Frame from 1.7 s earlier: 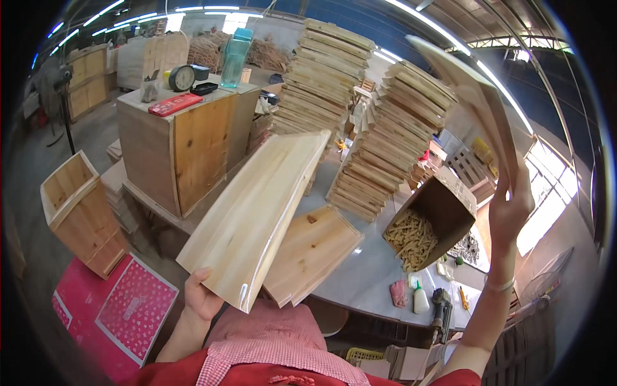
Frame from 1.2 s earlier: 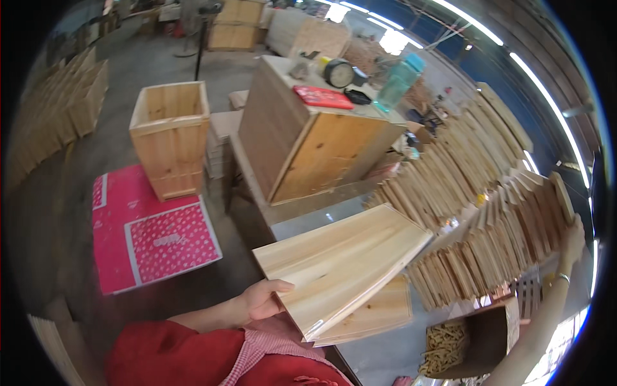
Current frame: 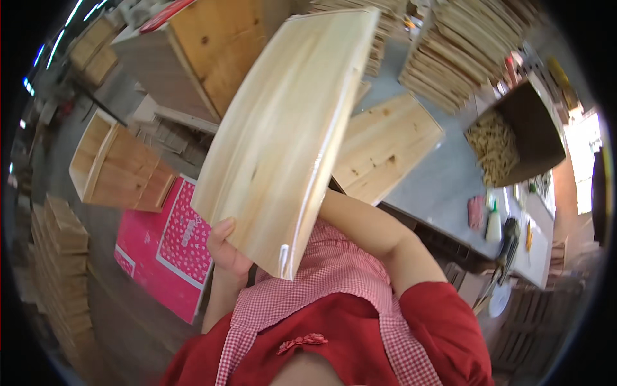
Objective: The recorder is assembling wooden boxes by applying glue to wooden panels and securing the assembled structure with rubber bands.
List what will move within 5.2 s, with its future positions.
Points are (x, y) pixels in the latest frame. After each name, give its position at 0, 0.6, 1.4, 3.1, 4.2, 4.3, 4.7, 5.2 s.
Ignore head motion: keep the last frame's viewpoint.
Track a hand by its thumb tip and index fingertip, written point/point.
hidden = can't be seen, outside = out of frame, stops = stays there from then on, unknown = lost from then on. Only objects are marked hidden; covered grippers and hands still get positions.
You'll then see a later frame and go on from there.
glued wooden side panel: (284, 135) (335, 146) (368, 121) (385, 131) (384, 113) (383, 110) (387, 110) (392, 112)
knotty framed wooden panel: (386, 145) (404, 170) (405, 165) (397, 170) stops
small square base board: hidden hidden (449, 284) (422, 300) (442, 95) (438, 93) (432, 91) (432, 87)
left hand: (228, 223)/(242, 191) (247, 214)/(263, 186) (325, 177)/(317, 156) (340, 175)/(330, 148) (338, 189)/(334, 173) (337, 190)/(332, 175) (337, 192)/(331, 178) (347, 200)/(333, 191)
right hand: (278, 172)/(290, 136) (379, 225)/(379, 199) (383, 220)/(381, 192) (406, 306)/(418, 307) (459, 107)/(458, 105) (453, 103)/(452, 100) (443, 98)/(442, 93) (429, 87)/(435, 83)

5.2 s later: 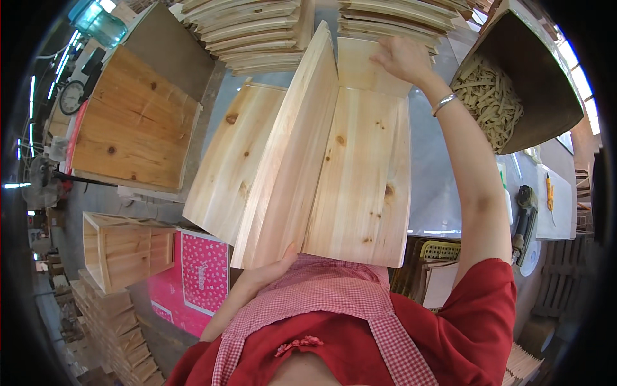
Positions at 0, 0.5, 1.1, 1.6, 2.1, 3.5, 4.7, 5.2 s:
glued wooden side panel: (291, 159) (305, 157) (287, 181) (287, 181) (287, 181) (315, 163) (245, 266) (245, 266)
cross-braced wooden side panel: hidden hidden hidden hidden (550, 166) (446, 173) (436, 179) (361, 338)
knotty framed wooden panel: (234, 159) (234, 159) (234, 159) (234, 159) (234, 159) hidden (238, 174) (229, 103)
left hand: (298, 247)/(290, 232) (304, 244)/(294, 222) (273, 257)/(258, 217) (245, 231)/(219, 200) (286, 54)/(280, 43) (348, 34)/(343, 37) (209, 222)/(226, 208) (197, 273)/(161, 247)

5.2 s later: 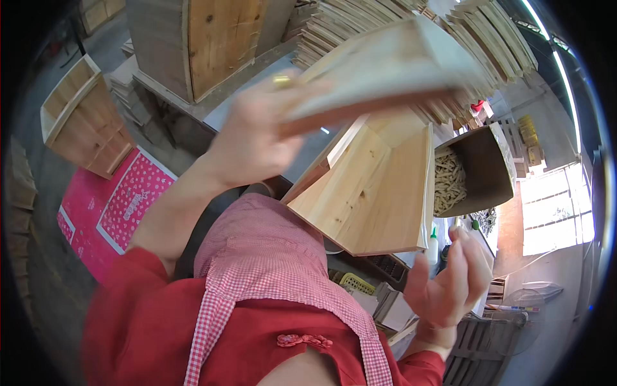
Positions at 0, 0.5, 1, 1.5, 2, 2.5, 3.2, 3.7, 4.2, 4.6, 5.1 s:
glued wooden side panel: (330, 156) (330, 156) (336, 143) (311, 184) (305, 175) (323, 184) (314, 181) (309, 181) (305, 179) (305, 185) (301, 185)
cross-braced wooden side panel: (405, 193) (405, 193) (405, 193) (405, 193) (416, 228) (423, 252) (413, 247) (409, 249) (391, 241) (389, 238) (389, 245)
knotty framed wooden panel: (347, 183) (347, 183) (347, 183) (347, 183) (347, 183) (335, 217) (340, 219) (342, 218) (335, 212) (337, 212) (343, 216)
knotty framed wooden panel: (381, 72) (409, 135) (395, 144) (396, 149) (396, 158) (400, 169) (396, 167) (397, 167) (386, 155) (390, 161) (392, 157)
left hand: (292, 126)/(320, 83) (401, 188)/(405, 174) (330, 175)/(341, 135) (327, 171)/(340, 144) (314, 155)/(330, 130) (314, 157)/(329, 135) (317, 160)/(332, 134) (310, 153)/(328, 136) (310, 163)/(329, 131) (315, 170)/(340, 145) (314, 166)/(332, 144)
right hand: (428, 251)/(452, 235) (431, 208)/(429, 180) (412, 208)/(410, 183) (408, 209)/(408, 189) (392, 202)/(396, 195) (406, 240)/(437, 223) (405, 240)/(423, 225) (418, 237)/(422, 224) (410, 239)/(426, 223) (421, 245)/(434, 230) (416, 246)/(427, 230)

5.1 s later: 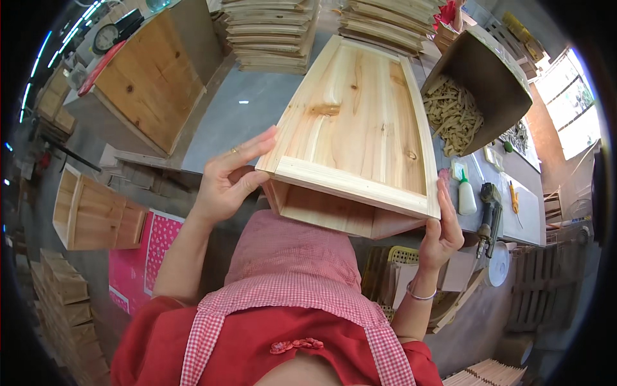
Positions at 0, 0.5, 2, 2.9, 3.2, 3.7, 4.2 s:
tan rubber band: hidden hidden (452, 148) (441, 137) (482, 130) (268, 260) (335, 164)
left hand: (265, 175)/(272, 143) (288, 74)/(288, 68) (318, 73)/(317, 66) (318, 75)/(316, 67) (324, 74)/(314, 62) (248, 266)/(247, 261) (225, 184)/(212, 182)
right hand: (431, 214)/(440, 190) (440, 124)/(438, 106) (438, 158)/(445, 155) (441, 148)/(442, 150) (493, 122)/(491, 126) (341, 246)/(348, 241) (472, 220)/(473, 234)

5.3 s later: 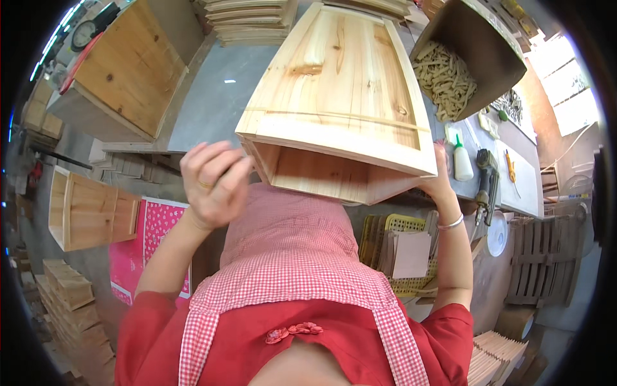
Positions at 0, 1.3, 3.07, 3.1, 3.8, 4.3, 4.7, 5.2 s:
tan rubber band: (333, 116) (324, 63) (351, 56) stops
tan rubber band: hidden hidden (462, 61) (463, 61) (411, 24) (263, 275) (267, 222) (329, 120)
left hand: (239, 170)/(249, 158) (258, 151)/(254, 112) (229, 152)/(230, 123) (230, 150)/(231, 122) (269, 136)/(208, 45) (296, 278)/(319, 181) (252, 215)/(234, 202) (241, 192)/(250, 182)
right hand: (403, 159)/(410, 146) (351, 70)/(348, 57) (456, 56)/(457, 53) (461, 51)/(461, 48) (419, 26)/(413, 16) (342, 228)/(324, 213) (377, 237)/(396, 217) (388, 205)/(392, 205)

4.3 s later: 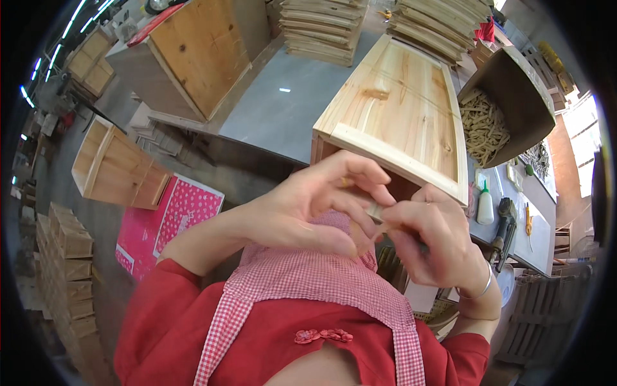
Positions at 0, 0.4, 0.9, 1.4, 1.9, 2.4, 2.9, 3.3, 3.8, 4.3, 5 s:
cross-braced wooden side panel: (425, 213) (425, 213) (425, 213) (425, 213) hidden hidden hidden hidden hidden (415, 90) (455, 89)
knotty framed wooden panel: (364, 188) (364, 188) (364, 188) (364, 188) (360, 203) (379, 191) hidden hidden hidden hidden hidden
knotty framed wooden panel: (403, 111) (403, 111) (403, 111) (403, 111) (396, 127) (416, 110) (429, 73) (392, 96) (386, 82) (343, 75) (448, 88)
tan rubber band: (410, 89) (410, 89) (410, 89) (410, 89) (410, 89) (415, 96) (411, 83) (370, 128) (386, 110) (363, 129) (468, 124)
tan rubber band: (376, 214) (362, 192) (387, 143) (395, 148) (395, 148) (395, 150) (252, 202) (274, 181) (379, 128) (388, 161) (426, 155)
left hand: (355, 255)/(383, 184) (307, 207)/(295, 190) (283, 192)/(295, 185) (278, 190)/(296, 182) (387, 58)/(375, 73) (388, 75)/(380, 76) (396, 16)/(363, 19) (366, 81)/(347, 68) (335, 80)/(328, 72) (460, 5)/outside (478, 17)/(476, 23)
right hand: (392, 227)/(387, 206) (410, 249)/(429, 234) (414, 234)/(418, 235) (428, 237)/(429, 226) (452, 97)/(448, 111) (443, 94)/(446, 108) (510, 86)/(509, 77) (451, 119)/(474, 105) (428, 118)/(450, 102) (420, 119)/(407, 132) (438, 118)/(434, 124)

